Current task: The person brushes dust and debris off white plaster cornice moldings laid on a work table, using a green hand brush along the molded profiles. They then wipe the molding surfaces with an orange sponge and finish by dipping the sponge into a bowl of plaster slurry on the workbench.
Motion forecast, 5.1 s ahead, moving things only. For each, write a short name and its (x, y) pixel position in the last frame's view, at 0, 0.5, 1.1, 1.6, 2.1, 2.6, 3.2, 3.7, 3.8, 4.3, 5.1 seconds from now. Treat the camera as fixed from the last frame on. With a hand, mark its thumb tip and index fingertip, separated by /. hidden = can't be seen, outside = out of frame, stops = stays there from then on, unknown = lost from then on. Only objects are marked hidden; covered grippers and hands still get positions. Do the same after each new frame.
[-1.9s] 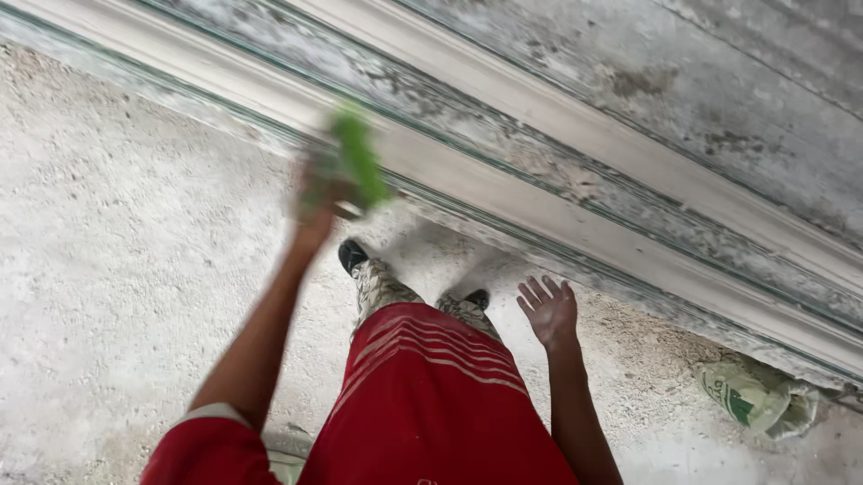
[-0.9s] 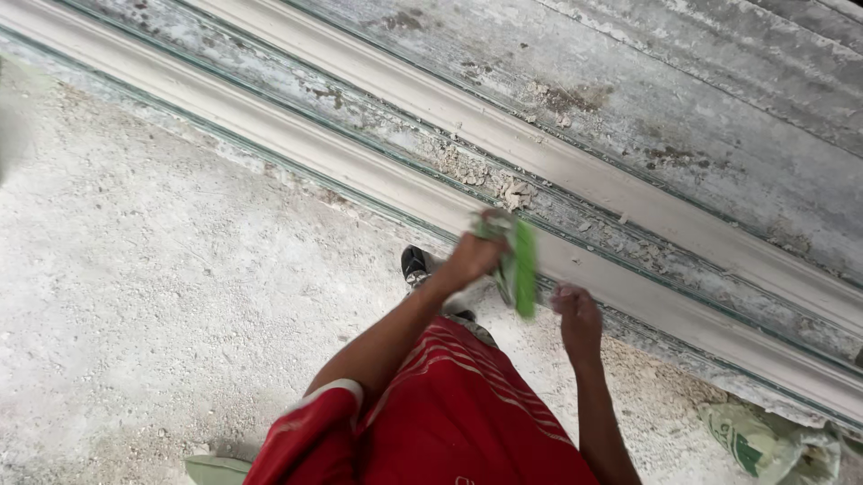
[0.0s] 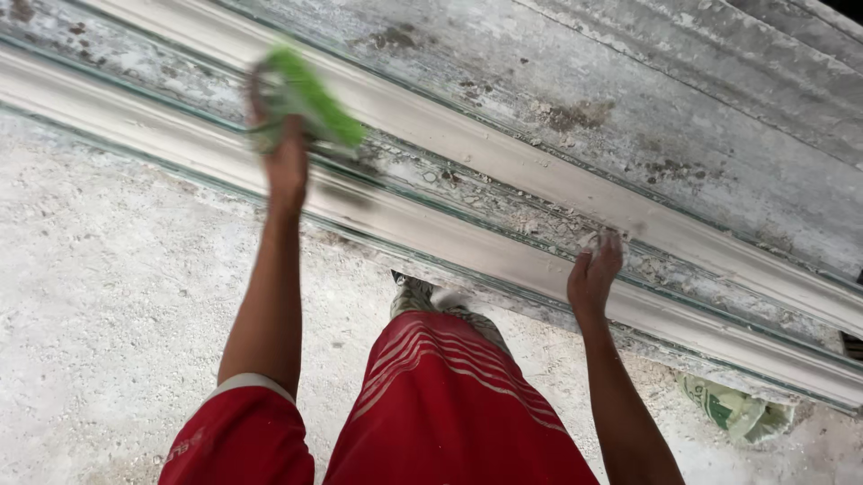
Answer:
green hand brush: (302, 100) (441, 155) (455, 94) (535, 104) (654, 177) (643, 138) (665, 127) (467, 87) (513, 152) (417, 139) (516, 231)
left hand: (324, 120)/(292, 76) (430, 164)/(414, 126) (440, 93)/(424, 52) (534, 88)/(528, 71) (639, 158)/(633, 146) (637, 149)/(651, 122) (689, 146)/(677, 121) (482, 81)/(453, 61) (523, 133)/(496, 114) (433, 157)/(411, 123) (515, 216)/(489, 179)
right hand: (587, 243)/(604, 226) (585, 254)/(599, 235) (642, 257)/(668, 245) (677, 213)/(693, 195) (670, 219)/(683, 201) (668, 220)/(677, 202) (649, 225)/(671, 208) (658, 222)/(665, 208) (660, 221)/(667, 204) (687, 260)/(680, 261) (642, 279)/(646, 266)

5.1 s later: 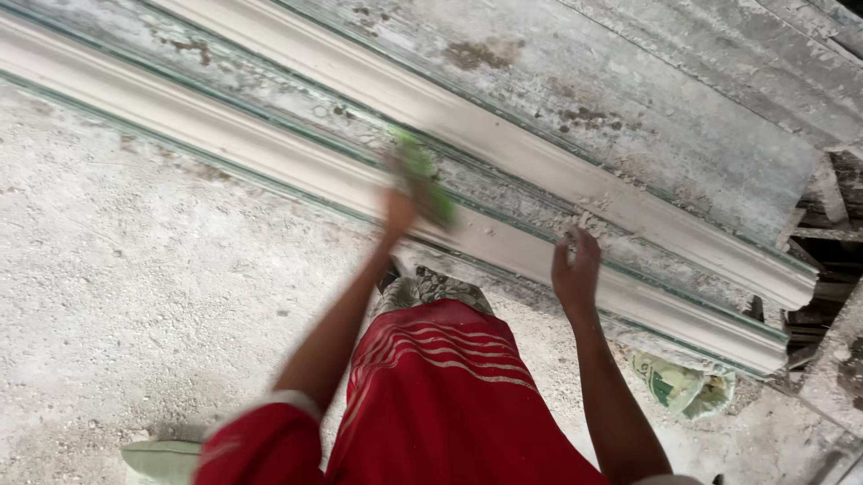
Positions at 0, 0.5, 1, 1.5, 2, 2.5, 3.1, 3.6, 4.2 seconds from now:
green hand brush: (418, 175) (309, 200) (333, 247) (364, 236) (525, 246) (230, 179) (458, 254) (568, 331) (612, 353)
left hand: (413, 157)/(390, 118) (291, 204)/(267, 166) (316, 247)/(297, 212) (350, 240)/(330, 200) (517, 192)/(505, 187) (250, 179)/(219, 140) (449, 268)/(446, 238) (537, 338)/(541, 300) (594, 356)/(606, 330)
right hand: (565, 238)/(573, 226) (446, 171)/(431, 159) (441, 167)/(434, 168) (456, 169)/(448, 155) (544, 204)/(556, 198) (581, 337)/(587, 327) (624, 364)/(618, 358) (620, 357)/(609, 351) (643, 364)/(637, 365)

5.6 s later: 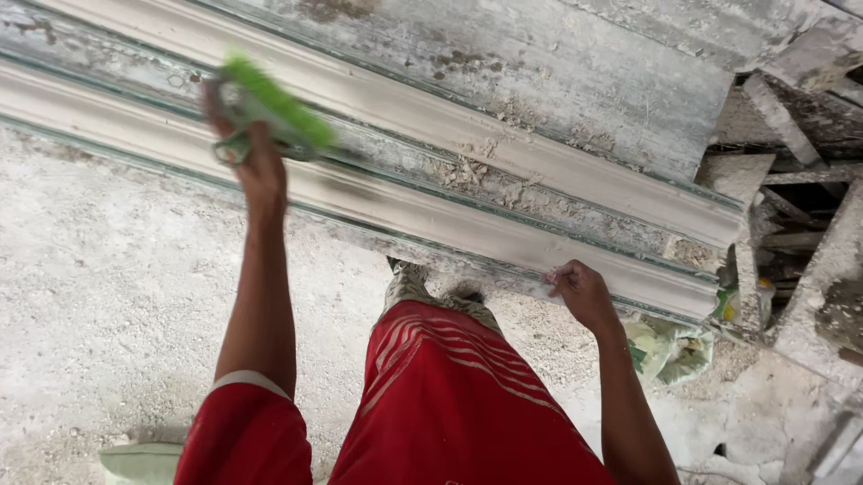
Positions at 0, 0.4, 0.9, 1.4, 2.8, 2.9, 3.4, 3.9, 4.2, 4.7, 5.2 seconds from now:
green hand brush: (267, 110) (501, 204) (523, 226) (355, 85) (482, 99) (650, 188) (576, 149) (550, 58) (667, 111) outside (700, 89)
left hand: (290, 121)/(249, 78) (480, 199)/(477, 165) (509, 208)/(504, 169) (367, 88)/(324, 60) (486, 55)/(433, 42) (644, 162)/(634, 134) (583, 130)/(568, 109) (564, 33)/outside (671, 104)/(671, 65) outside (671, 112)/(697, 85)
right hand: (556, 275)/(554, 275) (587, 261)/(579, 264) (571, 250)/(571, 251) (581, 266)/(582, 260) (722, 216)/(743, 211) (731, 187)/(742, 185) (733, 205)/(714, 207) (742, 223)/(736, 230) (725, 190)/(734, 170) (665, 175)/(687, 151) (703, 184)/(723, 161)

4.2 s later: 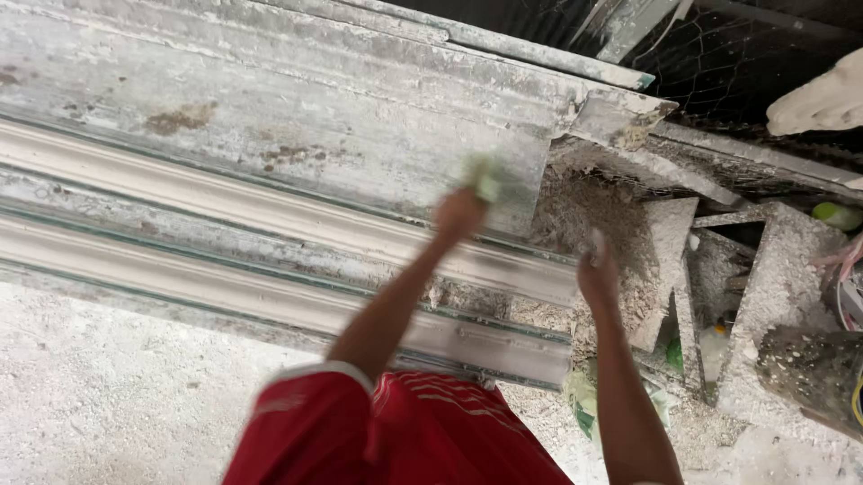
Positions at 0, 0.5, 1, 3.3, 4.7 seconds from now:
green hand brush: (480, 183) (276, 81) (525, 159) (334, 264) (352, 345)
left hand: (484, 176)/(469, 144) (292, 83)/(284, 58) (503, 181)/(524, 155) (311, 280)/(289, 247) (313, 356)/(317, 320)
right hand: (586, 247)/(597, 226) (530, 236)/(548, 211) (569, 242)/(584, 218) (607, 333)/(604, 330) (541, 384)/(534, 372)

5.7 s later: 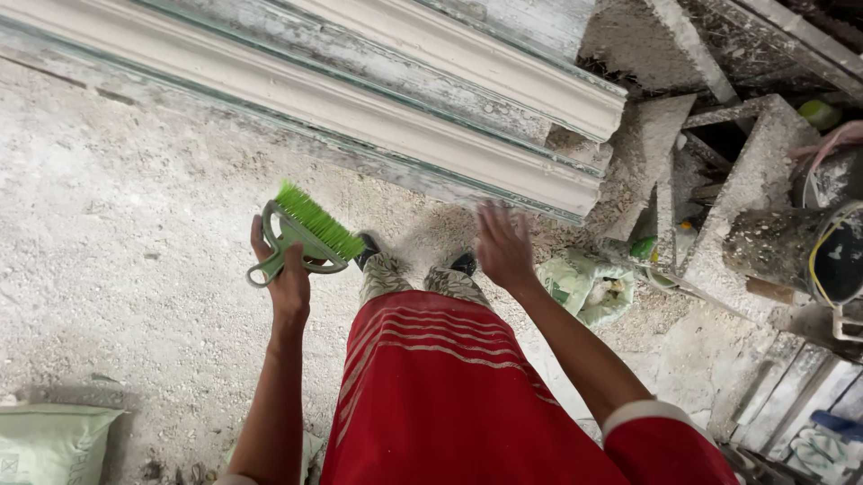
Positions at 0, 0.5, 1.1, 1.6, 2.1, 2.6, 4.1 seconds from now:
green hand brush: (307, 234) (487, 209) (552, 185) (514, 145) (429, 92) (440, 36) outside
left hand: (299, 247)/(265, 215) (483, 215)/(457, 180) (545, 165)/(536, 145) (506, 127)/(477, 92) (462, 85)/(433, 47) (425, 28)/outside (423, 14)/outside
right hand: (480, 234)/(484, 203) (574, 232)/(556, 235) (615, 202)/(596, 199) (635, 201)/(627, 188) (619, 207)/(616, 204) (642, 197)/(639, 193) (636, 166)/(636, 157)

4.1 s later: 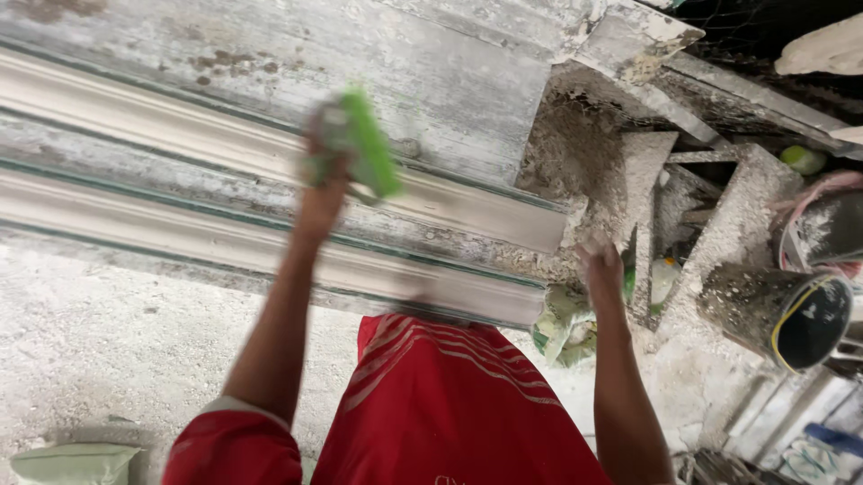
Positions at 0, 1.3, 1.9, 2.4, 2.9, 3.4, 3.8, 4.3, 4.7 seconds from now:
green hand brush: (356, 144) (354, 349) (137, 432) outside outside outside outside hidden hidden
left hand: (348, 160)/(325, 120) (335, 373)/(341, 351) (105, 466)/(113, 437) outside outside outside outside unknown
right hand: (595, 244)/(596, 233) (412, 300)/(382, 299) (124, 364)/(113, 381) outside outside outside outside unknown

